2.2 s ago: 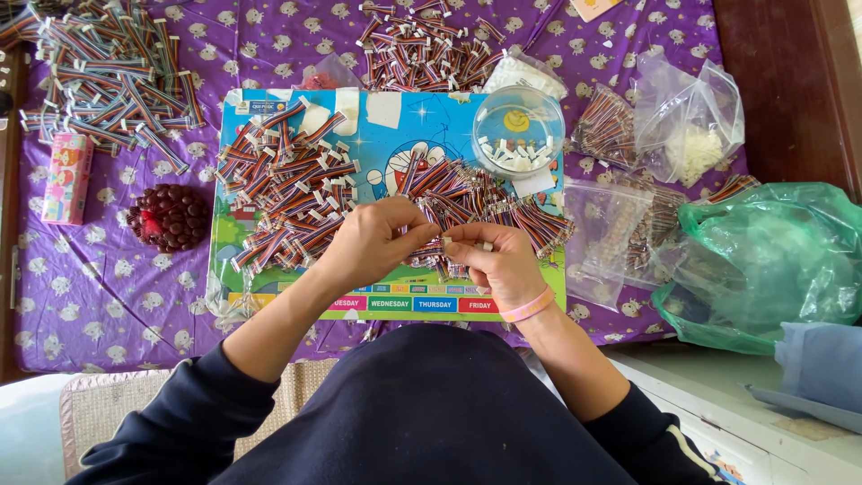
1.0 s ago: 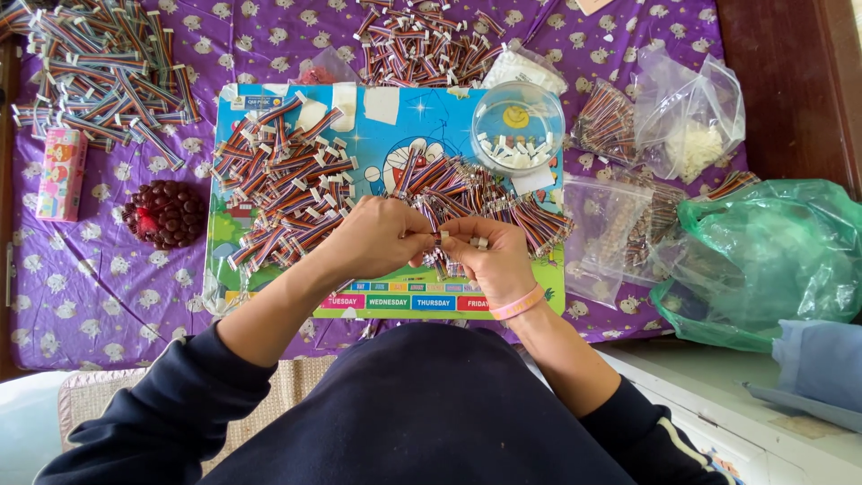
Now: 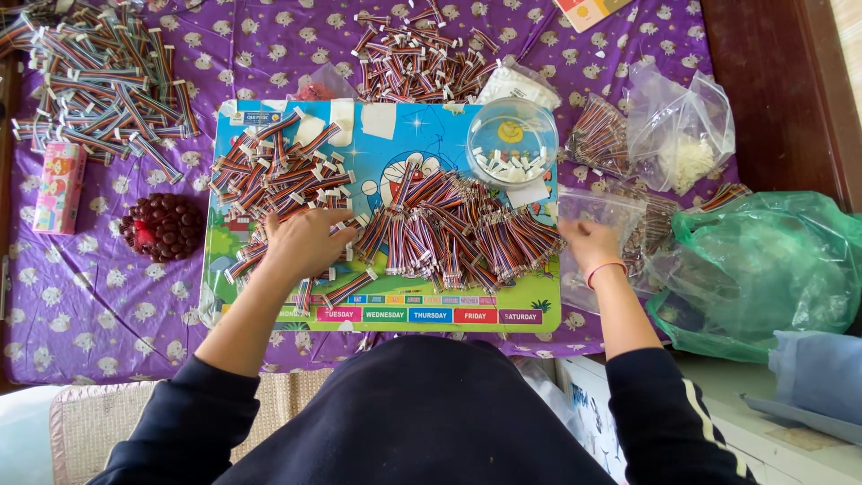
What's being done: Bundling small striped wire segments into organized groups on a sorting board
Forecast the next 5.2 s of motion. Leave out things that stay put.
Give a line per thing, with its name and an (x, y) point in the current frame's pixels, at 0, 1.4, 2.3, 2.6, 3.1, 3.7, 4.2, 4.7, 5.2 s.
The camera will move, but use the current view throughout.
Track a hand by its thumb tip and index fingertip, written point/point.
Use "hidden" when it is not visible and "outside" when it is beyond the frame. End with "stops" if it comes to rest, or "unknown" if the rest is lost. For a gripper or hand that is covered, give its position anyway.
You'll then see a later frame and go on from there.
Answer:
striped wire segment: (552, 229) (443, 238) (455, 245) (455, 246) (428, 273) (413, 274) (398, 284) (410, 286) (397, 286)
small white plastic connector: hidden hidden hidden hidden (453, 237) (447, 253) (450, 262) stops
left hand: (354, 226)/(351, 219) (438, 207)/(455, 214) (455, 244)/(459, 254) (454, 244)/(461, 258) (455, 245)/(462, 258) (440, 266)/(450, 272) (431, 278)/(436, 287) (442, 283)/(449, 288) (434, 285)/(435, 292)
right hand: (560, 223)/(566, 227) (451, 271)/(450, 285) (458, 221)/(456, 237) (459, 224)/(461, 246) (465, 236)/(447, 215) (449, 257)/(440, 240) (459, 262)/(443, 253) stops

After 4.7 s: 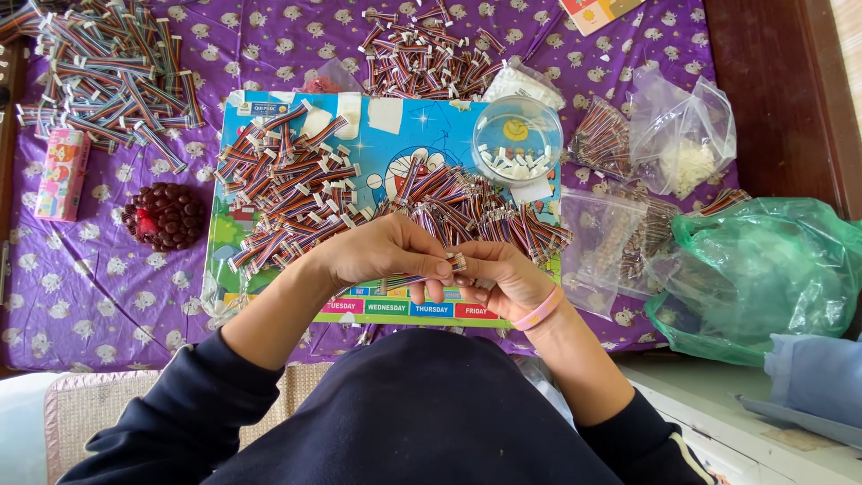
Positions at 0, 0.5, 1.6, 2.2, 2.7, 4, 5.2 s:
striped wire segment: (415, 276) (403, 275) (403, 268) (405, 265) (422, 258) (428, 246) (349, 220)
small white plastic connector: (458, 260) (453, 261) (453, 257) (452, 256) (450, 251) (451, 243) (367, 212)
left hand: (448, 273)/(455, 279) (440, 274)/(441, 281) (436, 264)/(440, 272) (439, 262)/(442, 268) (442, 260)/(447, 271) (434, 242)/(442, 257) (354, 224)/(356, 218)
right hand: (459, 266)/(446, 255) (464, 260)/(450, 250) (461, 265)/(453, 249) (454, 262)/(450, 251) (450, 259)/(449, 246) (450, 249)/(450, 239) (556, 234)/(563, 225)

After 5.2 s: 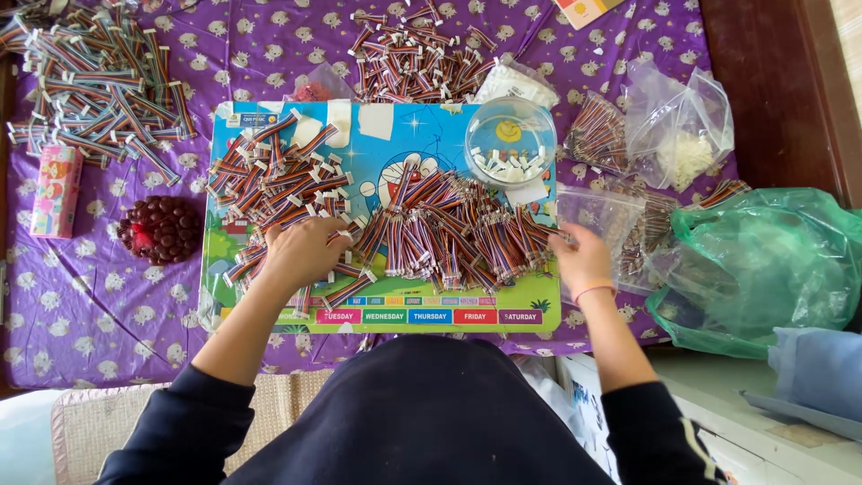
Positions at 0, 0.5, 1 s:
striped wire segment: (547, 230) (537, 238) (464, 225)
left hand: (345, 237)/(347, 230) (395, 232)/(393, 224) (462, 249)/(470, 252)
right hand: (550, 238)/(557, 228) (547, 250)/(549, 248) (467, 255)/(461, 257)

